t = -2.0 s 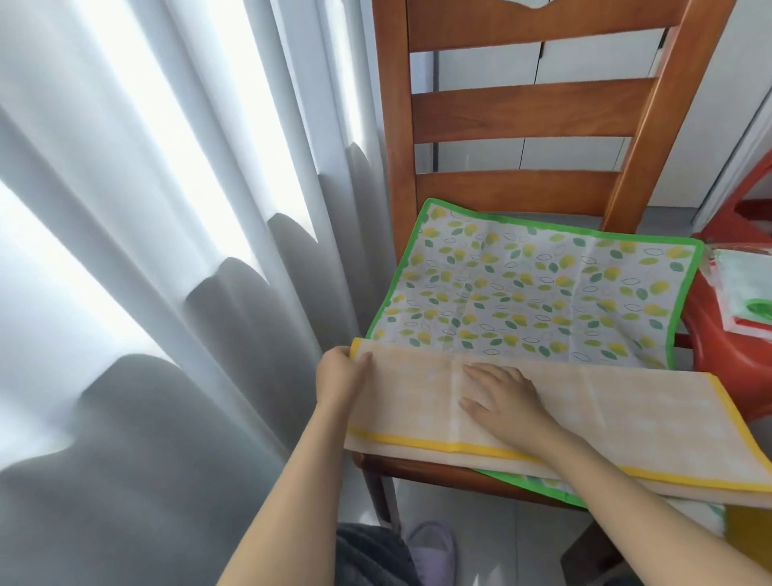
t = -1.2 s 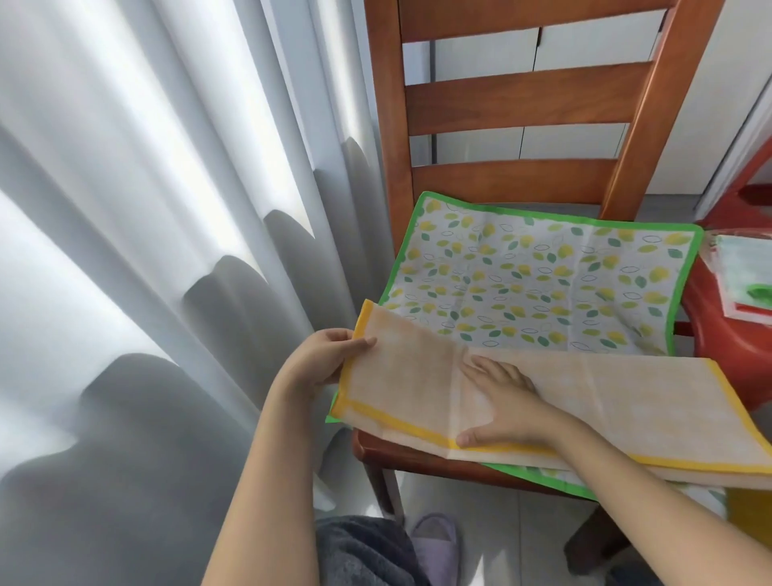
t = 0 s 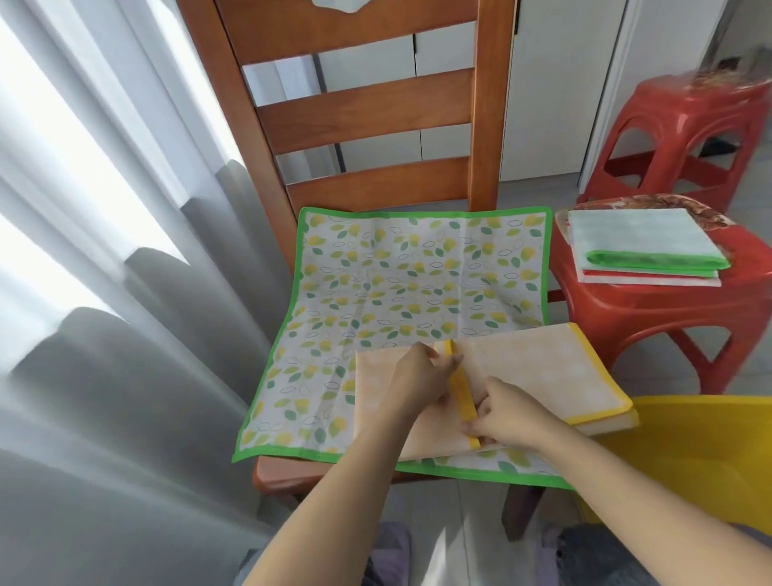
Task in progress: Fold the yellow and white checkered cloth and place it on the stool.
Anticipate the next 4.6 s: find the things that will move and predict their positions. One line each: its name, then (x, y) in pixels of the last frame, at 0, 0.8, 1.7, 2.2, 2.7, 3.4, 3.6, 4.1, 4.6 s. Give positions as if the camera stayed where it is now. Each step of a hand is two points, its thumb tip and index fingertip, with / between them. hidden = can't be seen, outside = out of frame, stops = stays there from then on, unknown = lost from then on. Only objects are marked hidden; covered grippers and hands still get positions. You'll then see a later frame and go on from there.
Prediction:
yellow and white checkered cloth: (489, 387) (449, 361) (431, 362) (436, 364) (440, 362) (437, 356) (434, 354) (449, 395) (456, 400)
left hand: (458, 353)/(435, 354) (392, 344)/(386, 351) (429, 390)/(410, 348) (419, 383)/(417, 376) (401, 334)/(381, 328) (395, 321)/(388, 325) (376, 312)/(388, 321) (411, 356)/(402, 355) (441, 385)/(429, 348)
right hand: (462, 429)/(471, 416) (488, 362)/(488, 340) (457, 372)/(450, 340) (459, 375)/(477, 340) (474, 340)/(491, 336) (480, 325)/(486, 318) (481, 318)/(481, 316) (468, 340)/(473, 339) (465, 351)/(462, 341)

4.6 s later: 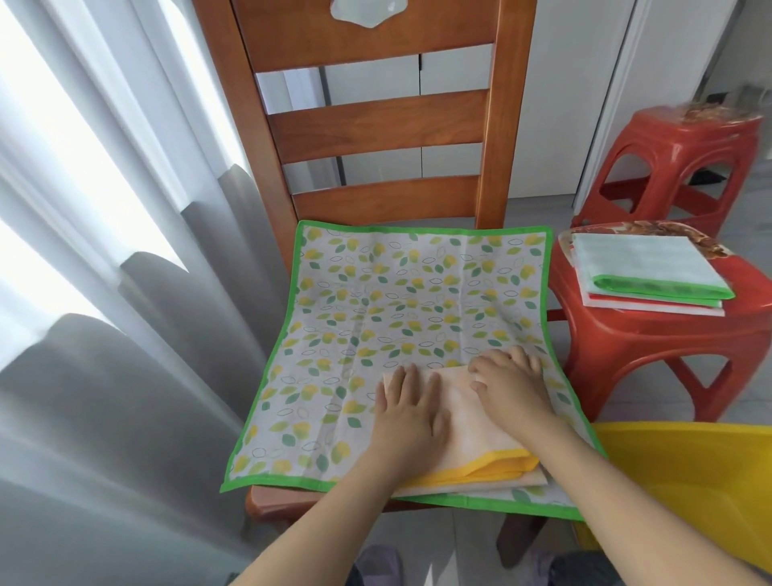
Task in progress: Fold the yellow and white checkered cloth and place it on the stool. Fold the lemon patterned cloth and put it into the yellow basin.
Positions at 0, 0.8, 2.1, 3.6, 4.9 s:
yellow and white checkered cloth: (464, 425) (459, 425) (667, 241) (654, 255) (654, 255)
left hand: (449, 408)/(433, 367) (416, 413)/(394, 396) (634, 245)/(613, 225) (596, 278)/(587, 260) (485, 491)/(490, 438)
right hand: (471, 373)/(467, 362) (491, 417)/(516, 384) (704, 252)/(736, 217) (661, 294)/(644, 264) (568, 443)/(562, 405)

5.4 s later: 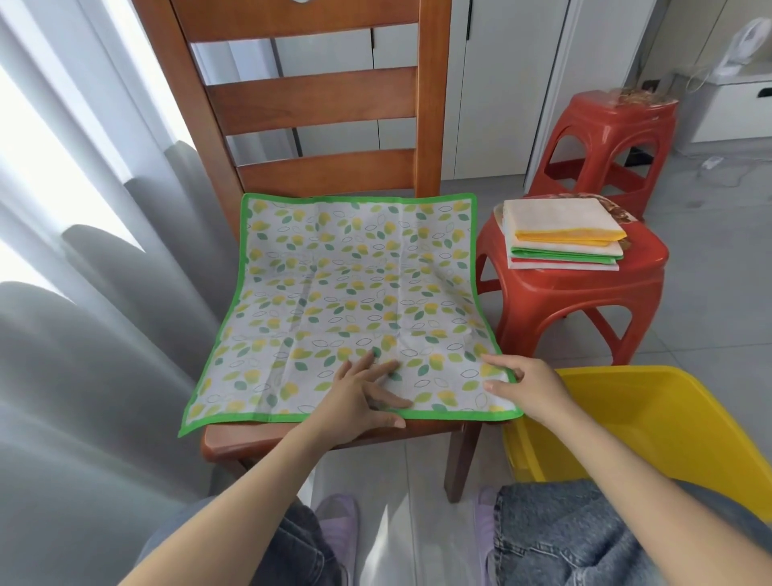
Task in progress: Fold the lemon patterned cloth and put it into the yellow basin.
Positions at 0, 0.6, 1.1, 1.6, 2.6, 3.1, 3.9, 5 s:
lemon patterned cloth with green trim: (352, 302) (349, 300) (369, 296) (372, 280) (361, 312) (366, 318) (362, 314) (385, 308)
left hand: (407, 419)/(415, 399) (385, 376)/(380, 375) (397, 303)/(393, 305) (383, 280)/(352, 286) (374, 303)/(362, 308) (371, 294)/(364, 294) (380, 327)/(379, 314) (245, 343)/(207, 332)
right hand: (482, 383)/(478, 353) (512, 338)/(473, 333) (488, 289)/(483, 299) (479, 277)/(477, 293) (470, 296)/(482, 293) (426, 315)/(444, 280) (399, 325)/(397, 301) (334, 322)/(343, 290)

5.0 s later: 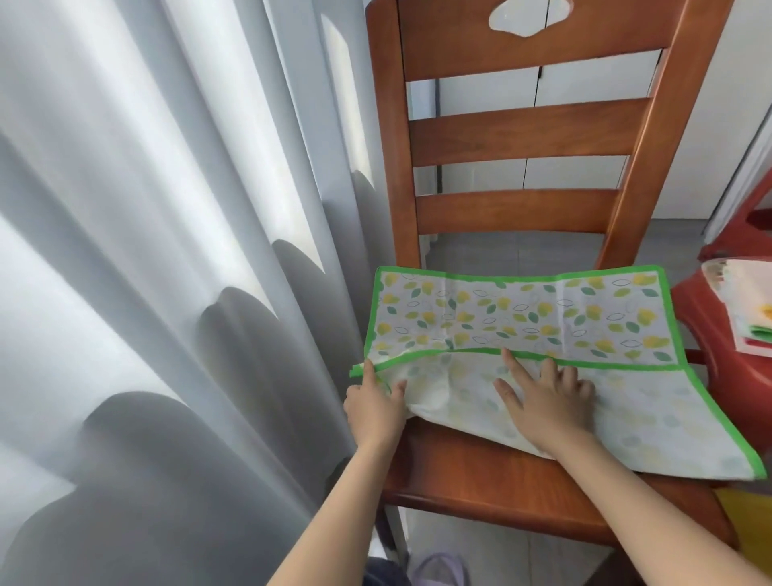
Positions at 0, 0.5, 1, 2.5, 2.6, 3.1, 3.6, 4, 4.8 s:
lemon patterned cloth with green trim: (531, 360) (533, 365) (530, 364) (525, 365) (524, 366) (519, 366) (517, 364) stops
left hand: (400, 377)/(364, 357) (368, 376)/(359, 351) (359, 379)/(347, 384) (356, 404)/(349, 407) (352, 398)/(344, 400) (334, 404)/(337, 403) (339, 382)/(339, 374) (338, 405)/(339, 383) (342, 414)/(335, 401)

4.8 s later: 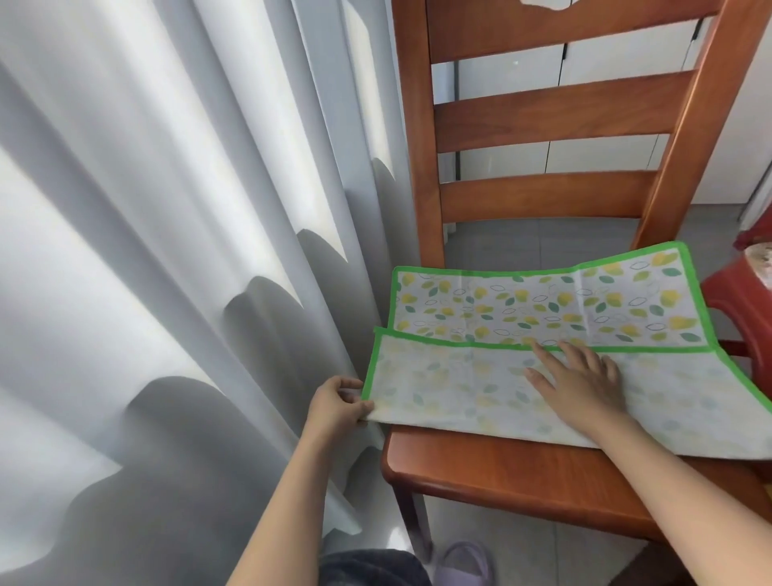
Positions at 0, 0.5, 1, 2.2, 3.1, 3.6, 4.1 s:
lemon patterned cloth with green trim: (545, 350) (554, 353) (546, 359) (550, 375) (580, 423) (581, 427) (616, 428)
left hand: (370, 402)/(363, 389) (458, 386)/(450, 358) (476, 392)/(458, 375) (516, 286)/(505, 287) (582, 438)/(556, 427) (584, 398)/(579, 409) (490, 390)/(476, 368)
right hand: (528, 366)/(535, 336) (493, 392)/(494, 360) (604, 411)/(615, 373) (566, 377)/(570, 368) (623, 375)/(594, 366) (599, 428)/(576, 390) (529, 393)/(522, 365)

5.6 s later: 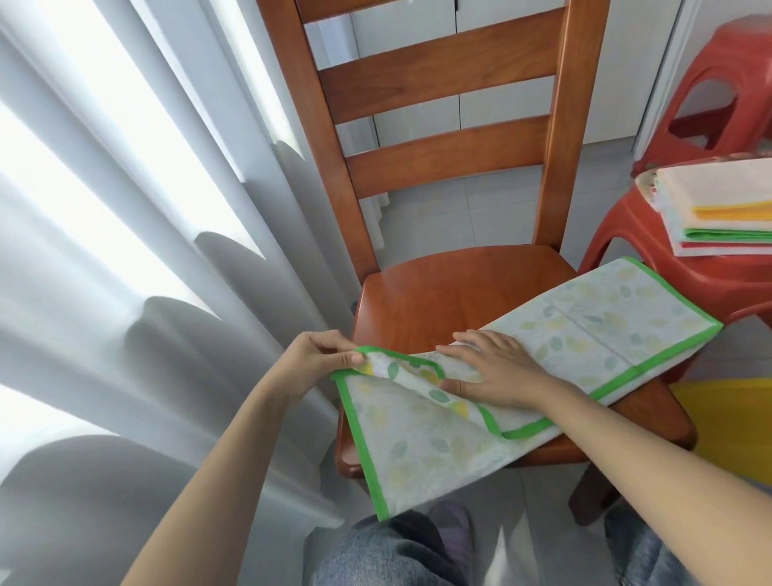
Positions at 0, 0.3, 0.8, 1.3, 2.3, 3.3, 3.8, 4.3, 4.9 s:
lemon patterned cloth with green trim: (525, 375) (526, 382) (534, 375) (543, 372) (505, 369) (516, 359) (514, 356) (512, 355) (516, 345)
left hand: (372, 363)/(365, 358) (335, 388)/(338, 385) (393, 378)/(389, 384) (414, 371)/(408, 347) (329, 372)/(302, 369) (482, 311)/(456, 303) (472, 327)/(458, 315) (459, 354)/(435, 323) (489, 366)/(476, 328)
right hand: (447, 383)/(433, 342) (442, 386)/(435, 342) (437, 382)/(440, 334) (447, 362)/(453, 327) (397, 406)/(406, 346) (532, 339)/(525, 349) (496, 374)/(513, 350) (500, 363)/(516, 343) (546, 329)/(530, 318)

